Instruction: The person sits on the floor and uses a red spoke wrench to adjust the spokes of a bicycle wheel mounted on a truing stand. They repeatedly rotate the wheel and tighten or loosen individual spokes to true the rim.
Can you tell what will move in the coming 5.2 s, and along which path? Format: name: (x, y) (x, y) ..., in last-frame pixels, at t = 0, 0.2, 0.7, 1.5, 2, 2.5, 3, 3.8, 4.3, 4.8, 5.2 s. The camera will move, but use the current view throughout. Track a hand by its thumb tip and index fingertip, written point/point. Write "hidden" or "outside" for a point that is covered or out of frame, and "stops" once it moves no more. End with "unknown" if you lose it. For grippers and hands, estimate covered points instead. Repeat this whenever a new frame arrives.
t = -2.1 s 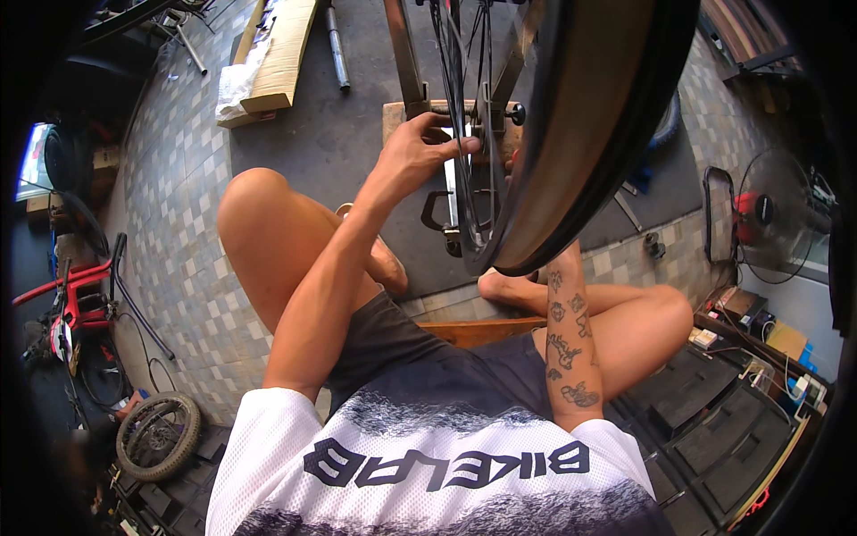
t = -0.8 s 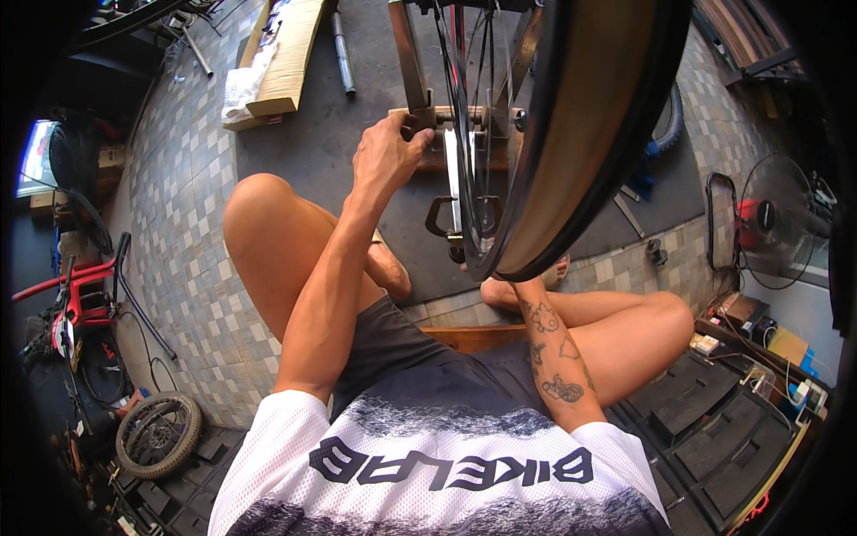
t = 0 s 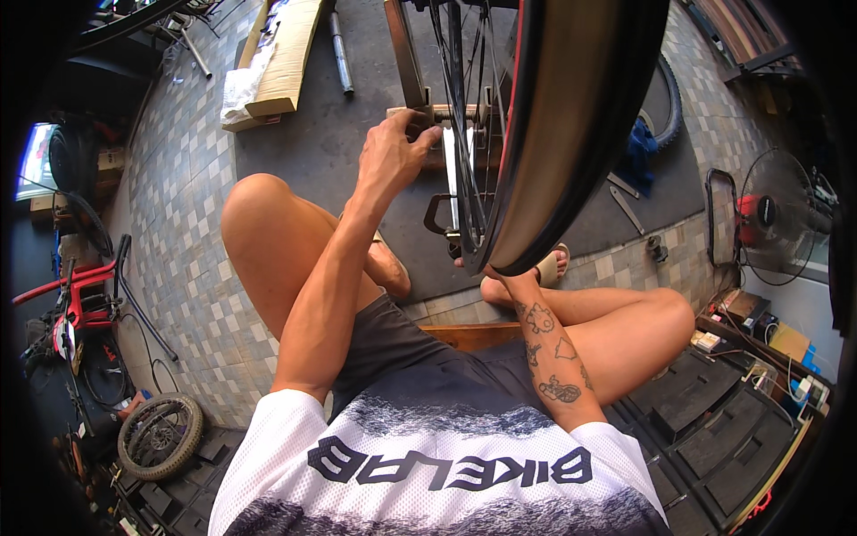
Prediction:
black spoked bicycle wheel: (538, 114) (538, 114) (546, 114) (544, 114) (545, 113) (540, 112) (548, 110) (355, 62) (357, 59) (374, 98) (556, 111)
red spoke wrench: hidden hidden hidden hidden hidden hidden hidden (497, 171) (492, 166) (467, 170) (474, 169)
left hand: (435, 128)/(426, 121) (443, 113)/(436, 107) (450, 141)/(425, 124) (432, 122)/(423, 116) (453, 119)/(458, 119) (450, 113)/(457, 118) (465, 123)/(461, 121) (429, 109)/(448, 124) (462, 131)/(455, 117) (471, 142)/(472, 136) (487, 140)/(488, 142)
right hand: (462, 259)/(473, 253) (464, 253)/(471, 245) (465, 264)/(485, 247) (465, 252)/(470, 238) (466, 257)/(470, 242) (501, 226)/(511, 224) (510, 215)/(512, 214) (502, 180)/(504, 175) (496, 176)/(497, 173) (473, 177)/(471, 169) (472, 179)/(471, 174)

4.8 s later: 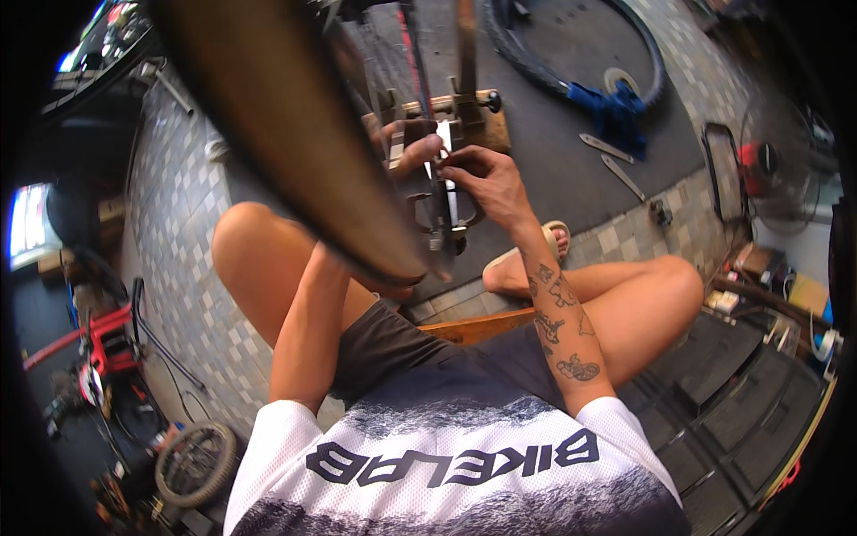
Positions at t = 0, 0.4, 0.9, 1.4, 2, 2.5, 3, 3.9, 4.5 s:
black spoked bicycle wheel: (328, 114) (508, 89) (513, 95) (533, 88) (542, 89) (536, 94) (524, 93) (511, 92) (514, 93)
red spoke wrench: (439, 165) (446, 163) (454, 161) (464, 159) (451, 169) (452, 171) (453, 173) (488, 158) (474, 165)
left hand: (430, 138)/(435, 131) (441, 133)/(448, 134) (440, 134)/(445, 139) (446, 135)/(441, 133) (442, 131)/(443, 122) (442, 133)/(444, 126) (440, 133)/(443, 123) (424, 122)/(433, 132) (448, 144)/(448, 140)
right hand: (446, 171)/(444, 163) (446, 174)/(445, 168) (445, 171)/(447, 171) (467, 156)/(470, 158) (444, 181)/(445, 161) (442, 188)/(447, 169) (428, 187)/(446, 175) (488, 150)/(487, 145) (458, 157)/(456, 151)

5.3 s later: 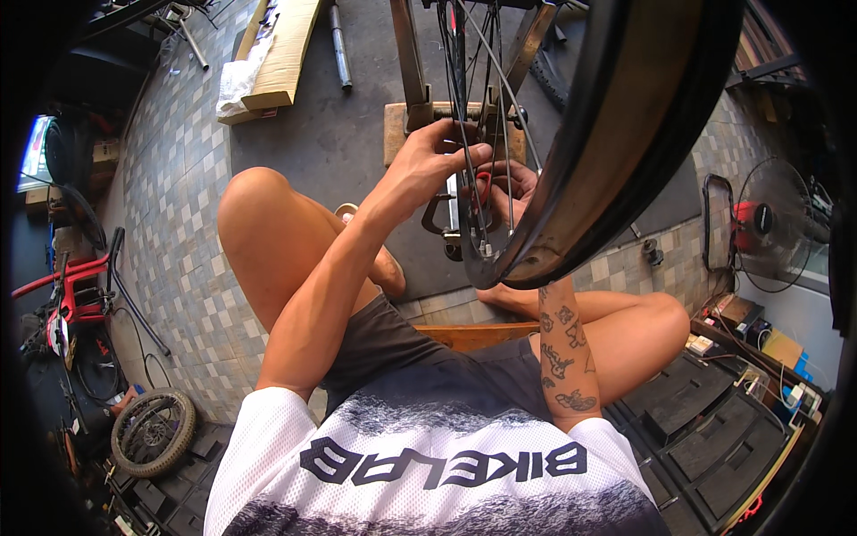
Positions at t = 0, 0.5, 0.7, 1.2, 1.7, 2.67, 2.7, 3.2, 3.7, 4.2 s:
black spoked bicycle wheel: (569, 121) (570, 119) (570, 121) (563, 120) (571, 120) (562, 123) (561, 122) (554, 118) (545, 119) (405, 103)
red spoke wrench: (483, 185) (485, 185) (480, 185) (478, 180) (479, 186) (540, 149) (536, 158) (500, 165) (490, 180) (488, 194)
left hand: (489, 148)/(482, 134) (492, 146)/(483, 135) (489, 148)/(482, 136) (486, 146)/(482, 136) (494, 150)/(485, 137) (476, 155)/(446, 133) (471, 153)/(445, 133) (484, 146)/(463, 125) (493, 149)/(488, 127) (481, 151)/(477, 132)
right hand: (477, 181)/(475, 174) (482, 186)/(474, 175) (478, 188)/(476, 181) (459, 179)/(467, 172) (478, 181)/(464, 179) (546, 166)/(542, 155) (546, 168)/(542, 157) (519, 179)/(515, 167) (503, 195)/(497, 185) (483, 209)/(481, 197)

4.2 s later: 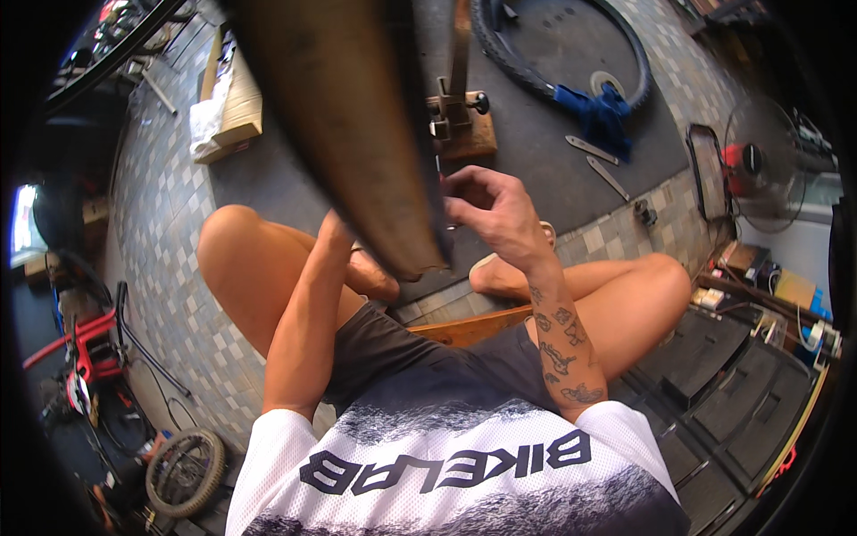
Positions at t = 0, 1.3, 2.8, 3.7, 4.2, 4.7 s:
black spoked bicycle wheel: (351, 114) (350, 118) (513, 94) (506, 101) (501, 101) (303, 92)
red spoke wrench: (443, 185) hidden (440, 166) (450, 135) (450, 142) (450, 149)
left hand: (432, 145)/(429, 126) (424, 144)/(424, 128) (423, 147)/(425, 129) (429, 151)/(425, 132) (403, 128)/(416, 133) (388, 131)/(410, 125)
right hand: (440, 201)/(439, 190) (437, 197)/(425, 170) (433, 182)/(438, 175) (451, 147)/(453, 131) (478, 148)/(484, 142) (446, 160)/(454, 157)

